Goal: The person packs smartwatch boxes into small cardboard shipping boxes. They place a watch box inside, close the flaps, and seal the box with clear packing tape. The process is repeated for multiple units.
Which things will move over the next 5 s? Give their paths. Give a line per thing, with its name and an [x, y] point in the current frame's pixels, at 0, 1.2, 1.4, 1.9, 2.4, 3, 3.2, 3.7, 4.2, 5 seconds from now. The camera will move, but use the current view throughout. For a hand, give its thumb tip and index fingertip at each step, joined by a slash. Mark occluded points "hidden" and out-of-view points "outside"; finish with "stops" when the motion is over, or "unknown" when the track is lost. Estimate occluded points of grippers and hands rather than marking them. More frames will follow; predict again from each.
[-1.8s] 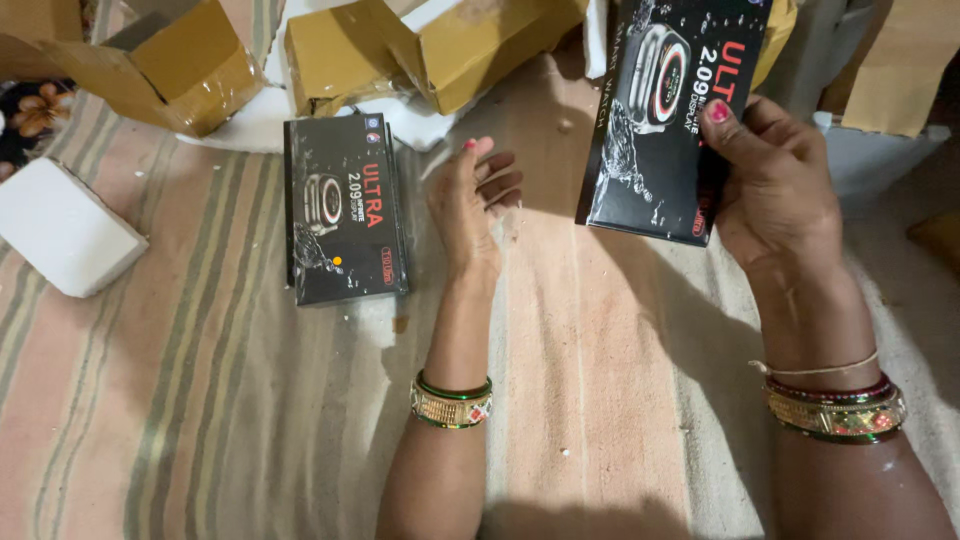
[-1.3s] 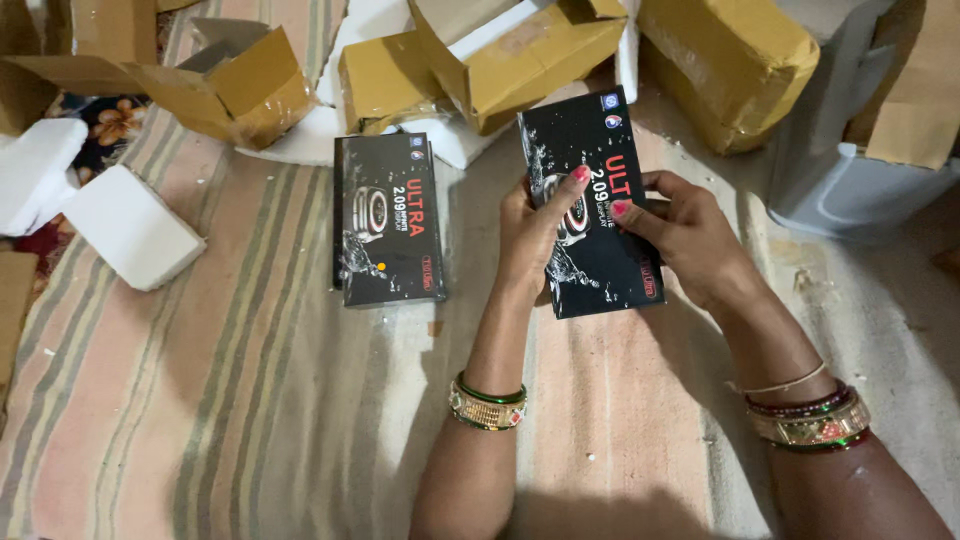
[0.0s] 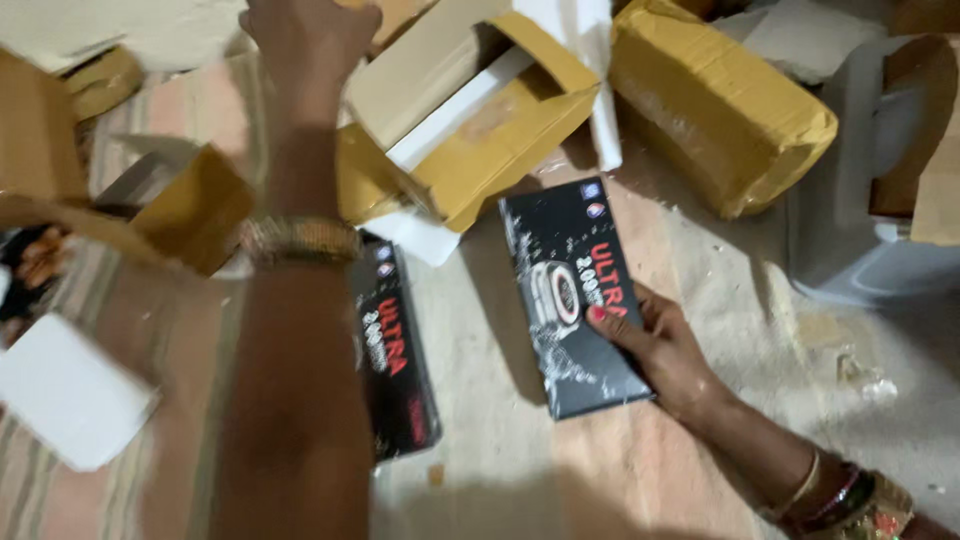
black ULTRA smartwatch box: [578, 297] outside outside outside outside [898, 440] [875, 458] outside stops
small brown cardboard shipping box: [387, 18] [624, 329] [669, 373] [641, 408] [666, 414] [686, 370] [646, 359] [647, 355] [662, 363] [671, 356]
left hand: [367, 15]/outside [581, 394]/[551, 333] [642, 449]/[580, 341] [645, 535]/[556, 340] [546, 406]/[553, 347] [659, 397]/[659, 364] [669, 436]/[614, 406] [679, 448]/[674, 409] [678, 439]/[679, 388] [690, 416]/[692, 382]
right hand: [596, 314]/[584, 294] outside outside [811, 321]/[831, 287] [876, 301]/[921, 261] [893, 409]/[834, 376] [860, 445]/[842, 403] [818, 348]/[818, 320] [749, 358]/[730, 337] [724, 389]/[707, 338]

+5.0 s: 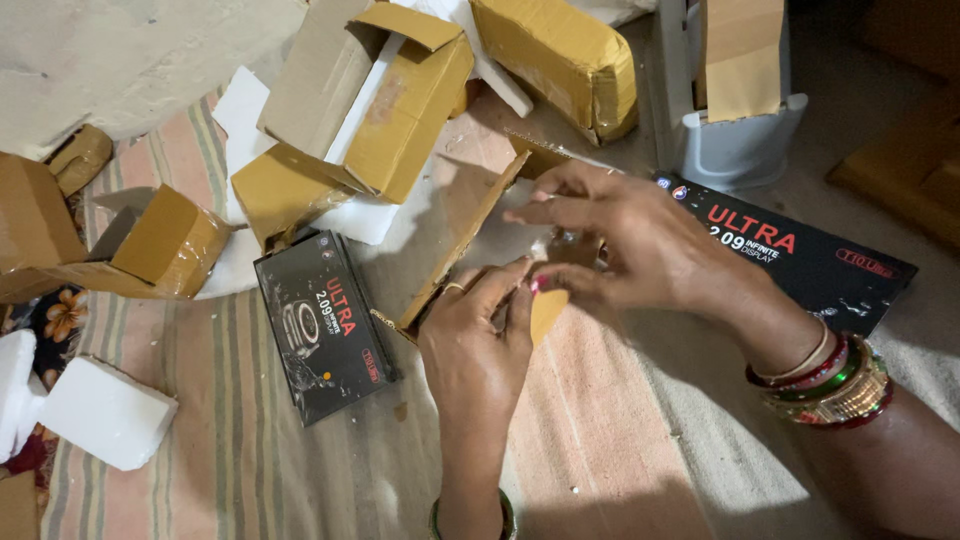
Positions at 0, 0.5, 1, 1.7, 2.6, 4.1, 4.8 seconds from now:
small brown cardboard shipping box: [502, 247] [499, 255] [496, 259] [489, 259] [491, 254] [502, 266] [503, 269]
left hand: [527, 291]/[521, 263] [520, 321]/[512, 315] [517, 317]/[511, 301] [514, 317]/[513, 301] [526, 257]/[513, 230] [527, 249]/[529, 232] [507, 272]/[510, 265]
right hand: [549, 265]/[531, 229] [523, 300]/[505, 293] [535, 298]/[507, 288] [535, 296]/[513, 298] [562, 234]/[545, 177] [561, 229]/[546, 175] [581, 218]/[552, 193]

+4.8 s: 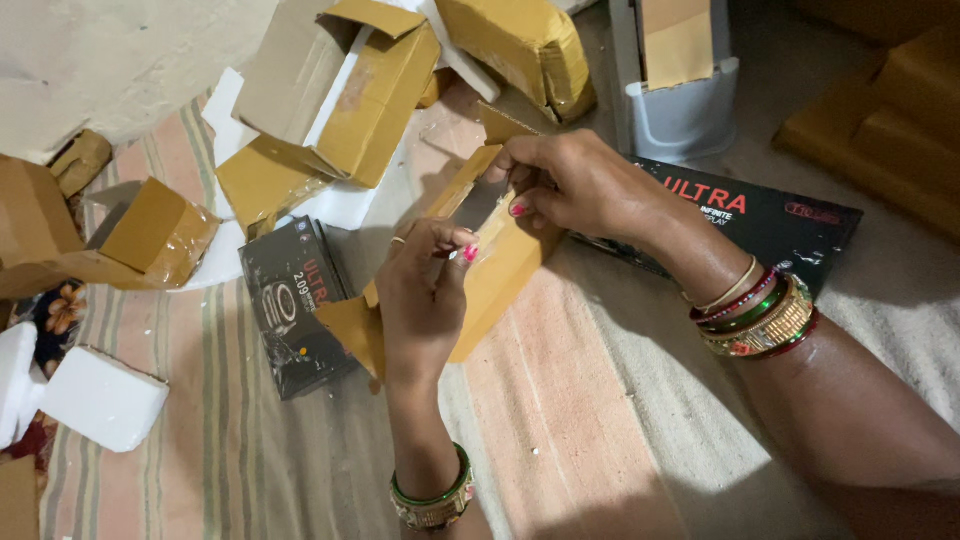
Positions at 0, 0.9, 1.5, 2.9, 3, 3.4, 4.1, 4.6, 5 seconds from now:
small brown cardboard shipping box: [462, 247] [447, 248] [449, 244] [453, 237] [453, 237] [441, 234] [449, 229] [445, 237] [437, 238]
scrap of clear packing tape: hidden hidden hidden [515, 202] [516, 204] [494, 214] [421, 321] [446, 273] [466, 236]
left hand: [466, 250]/[466, 242] [459, 269]/[449, 248] [472, 255]/[450, 271] [470, 257]/[462, 257] [469, 258]/[461, 256] [469, 251]/[452, 252] [453, 249]/[438, 245] [427, 254]/[419, 239] [444, 274]/[435, 253]
right hand: [534, 197]/[506, 175] [473, 248]/[465, 225] [495, 269]/[491, 247] [521, 193]/[512, 171] [523, 194]/[519, 179] [518, 197]/[514, 193] [437, 345]/[433, 337] [545, 320]/[537, 321] [510, 235]/[523, 229]

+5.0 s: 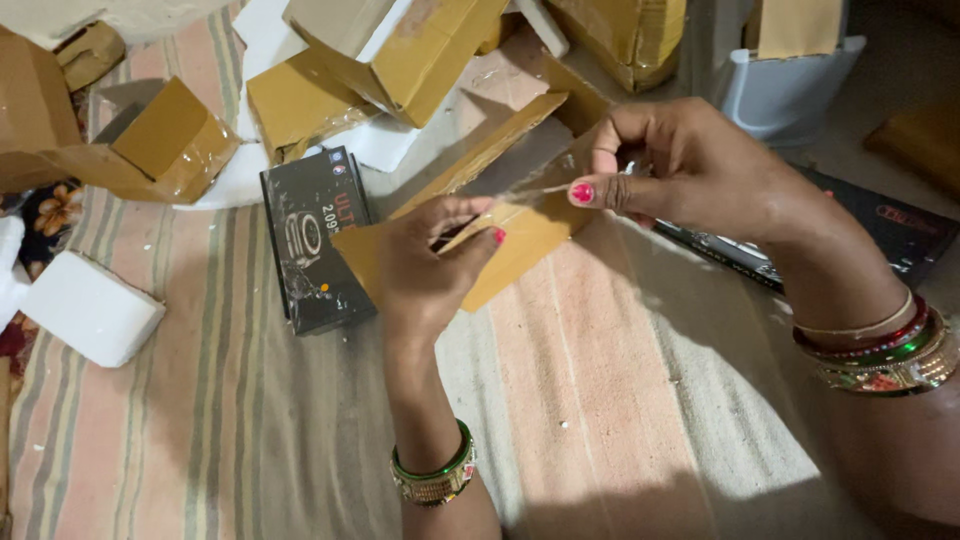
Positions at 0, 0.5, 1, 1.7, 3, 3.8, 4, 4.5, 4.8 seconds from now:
small brown cardboard shipping box: [487, 195] [493, 203] [485, 213] [483, 219] [493, 211] [478, 220] stops
scrap of clear packing tape: [533, 192] [520, 235] [529, 221] [541, 203] [569, 173] [556, 231] [555, 228] [553, 219] [550, 255]
left hand: [490, 234]/[484, 210] [515, 255]/[508, 234] [515, 255]/[507, 237] [476, 225]/[477, 196] [497, 207]/[499, 204] [587, 239]/[521, 187] [555, 222]/[534, 194] [544, 232]/[545, 217] [541, 250]/[544, 238]
right hand: [584, 198]/[596, 195] [536, 234]/[539, 224] [530, 236]/[532, 242] [558, 186]/[569, 187] [554, 181]/[564, 135] [584, 163]/[546, 212] [581, 216]/[539, 206] [570, 210]/[560, 174] [584, 239]/[571, 226]

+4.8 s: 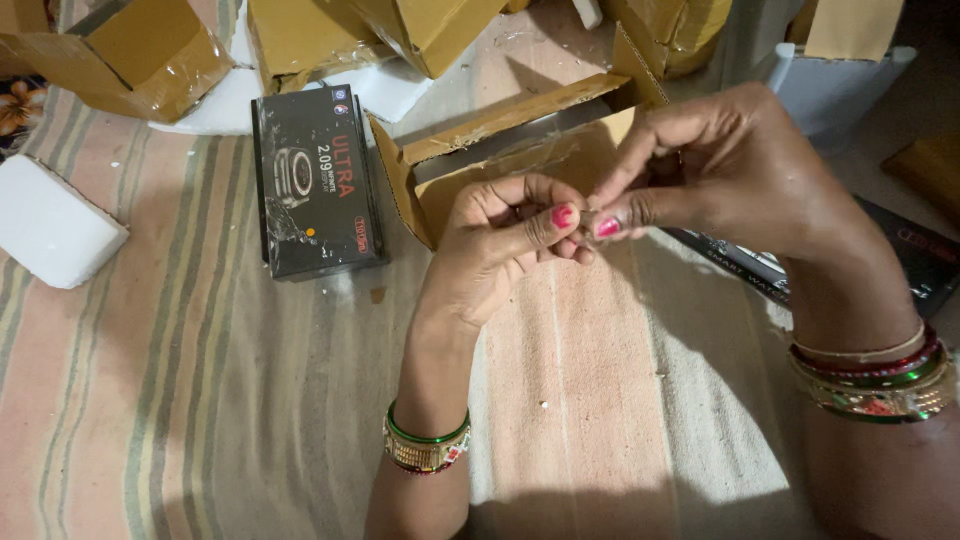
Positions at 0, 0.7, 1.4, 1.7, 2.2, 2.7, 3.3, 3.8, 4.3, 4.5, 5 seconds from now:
black ULTRA smartwatch box: [802, 258] [802, 258] [802, 258] [802, 258] [782, 227] [788, 19] [504, 147] [459, 163] [484, 156] [477, 159] [496, 158]
small brown cardboard shipping box: [525, 162] [525, 162] [550, 164] [545, 168] [537, 163] [525, 169] [537, 189] [506, 188] [520, 186] [523, 188] [532, 178]
scrap of clear packing tape: [585, 219] [601, 310] [576, 362] [581, 353] stops
left hand: [571, 216]/[575, 204] [483, 153]/[481, 127] [469, 160]/[463, 149] [465, 170]/[468, 158] [535, 238]/[511, 127] [563, 241]/[472, 93] [515, 225]/[411, 133] [482, 202]/[384, 109] [446, 172]/[381, 120] [438, 158]/[387, 122] [436, 149]/[399, 105]
right hand: [617, 211]/[605, 196] [619, 293]/[590, 271] [589, 353]/[598, 274] [643, 315]/[630, 308] [741, 246]/[785, 180] [708, 133]/[698, 113] [544, 112]/[495, 74] [527, 157]/[521, 130] [533, 141]/[512, 123] [529, 148]/[508, 127] [535, 144]/[525, 132]

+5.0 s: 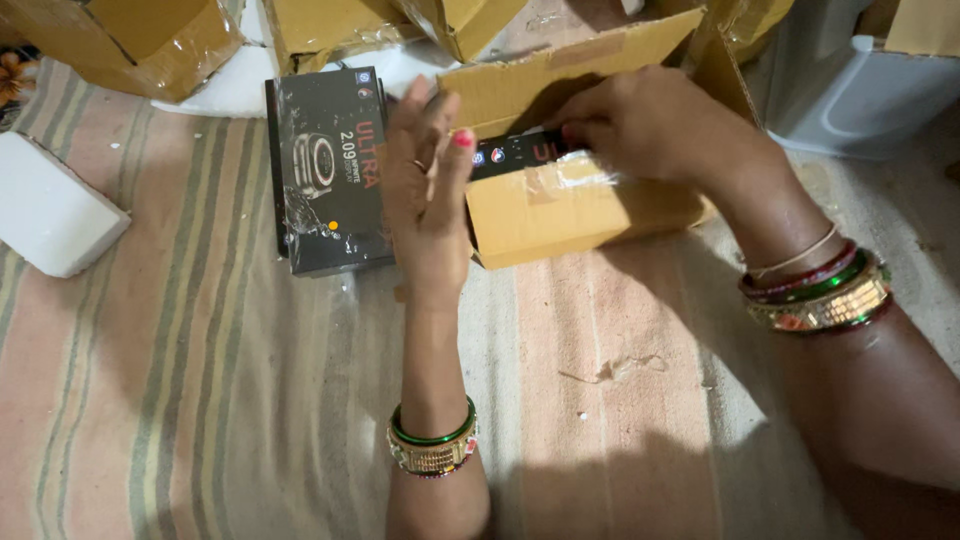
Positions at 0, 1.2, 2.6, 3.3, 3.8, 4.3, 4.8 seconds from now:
black ULTRA smartwatch box: [547, 150] [581, 159] [581, 159] hidden hidden hidden hidden
small brown cardboard shipping box: [578, 172] [587, 169] [574, 170] [565, 164] [571, 169] [557, 169] [541, 170]
left hand: [463, 136]/[419, 84] [477, 154]/[472, 134] [512, 181]/[437, 89] [571, 258]/[471, 121] [508, 172]/[497, 160] [700, 274]/[669, 270] [714, 204]/[716, 175]
right hand: [569, 133]/[556, 119] [630, 220]/[608, 31] [680, 146]/[722, 13] [635, 255]/[652, 86] [639, 250]/[654, 78] [646, 245]/[636, 87] [889, 33]/[946, 6]

